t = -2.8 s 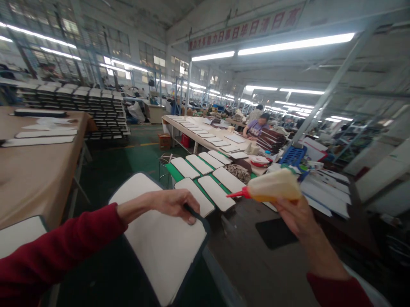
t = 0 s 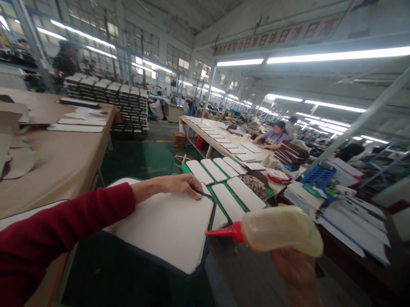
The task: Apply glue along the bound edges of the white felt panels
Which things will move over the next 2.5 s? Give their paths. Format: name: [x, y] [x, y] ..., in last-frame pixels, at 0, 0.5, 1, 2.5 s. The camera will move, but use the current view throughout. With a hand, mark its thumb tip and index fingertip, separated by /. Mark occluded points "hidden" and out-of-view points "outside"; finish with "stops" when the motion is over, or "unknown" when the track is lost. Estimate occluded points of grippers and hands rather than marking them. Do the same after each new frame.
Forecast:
glue squeeze bottle with red nozzle: [277, 230] [276, 239] [287, 244] [272, 217]
white felt panel with dark binding: [160, 223] [155, 224] [150, 223] [165, 233]
left hand: [203, 200]/[201, 203] [197, 196]/[195, 199] [193, 182]/[192, 185] [196, 171]/[190, 173]
right hand: [277, 239]/[287, 210] [274, 251]/[280, 218] [279, 253]/[293, 230] [272, 224]/[295, 207]

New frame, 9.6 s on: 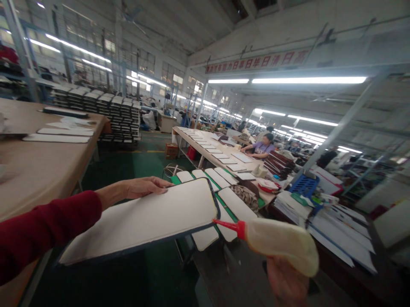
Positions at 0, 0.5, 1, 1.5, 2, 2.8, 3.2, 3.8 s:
glue squeeze bottle with red nozzle: [277, 242] [270, 238] [261, 235] [256, 235] [255, 239] [245, 255] [270, 239] [305, 216]
white felt panel with dark binding: [151, 220] [160, 227] [160, 233] [167, 228] [178, 218] [182, 206] [177, 202] [158, 217]
left hand: [169, 193]/[178, 192] [172, 198]/[182, 193] [175, 196]/[184, 193] [180, 192]/[186, 189] [185, 187]/[187, 185] [183, 180]/[187, 179] [180, 175]/[181, 172] [172, 186]/[180, 181]
right hand: [273, 249]/[290, 232] [268, 242]/[288, 235] [259, 240]/[276, 231] [253, 240]/[272, 229] [247, 249]/[258, 233] [244, 261]/[242, 240] [276, 241]/[259, 224] [300, 220]/[322, 208]

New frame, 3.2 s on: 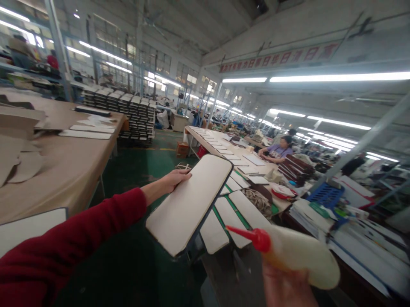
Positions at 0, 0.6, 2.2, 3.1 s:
glue squeeze bottle with red nozzle: [295, 254] [341, 235] [238, 234] [240, 237]
white felt panel with dark binding: [191, 202] [175, 217] [188, 222] [198, 219]
left hand: [195, 175]/[196, 172] [189, 187]/[195, 182] [195, 198]/[205, 191] [204, 196]/[213, 192]
right hand: [302, 258]/[280, 236] [336, 240]/[363, 228] [241, 239]/[256, 226] [243, 239]/[256, 231]

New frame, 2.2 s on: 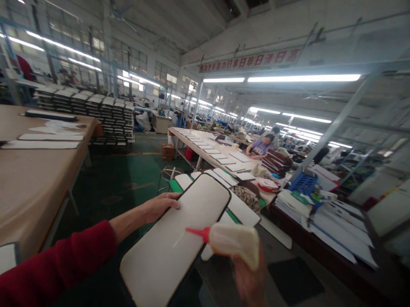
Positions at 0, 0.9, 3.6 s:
white felt panel with dark binding: [176, 239] [188, 232] hidden
left hand: [182, 210]/[193, 199] [193, 206]/[203, 199] unknown

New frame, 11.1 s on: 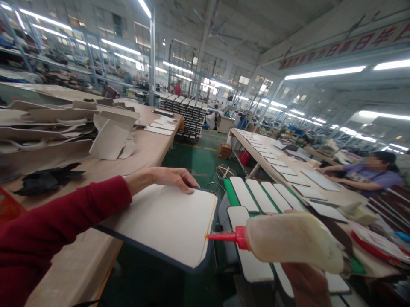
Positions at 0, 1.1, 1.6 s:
glue squeeze bottle with red nozzle: hidden [289, 236] [279, 226]
left hand: [195, 195]/[203, 199] [193, 180]/[198, 180] [194, 178]/[196, 179]

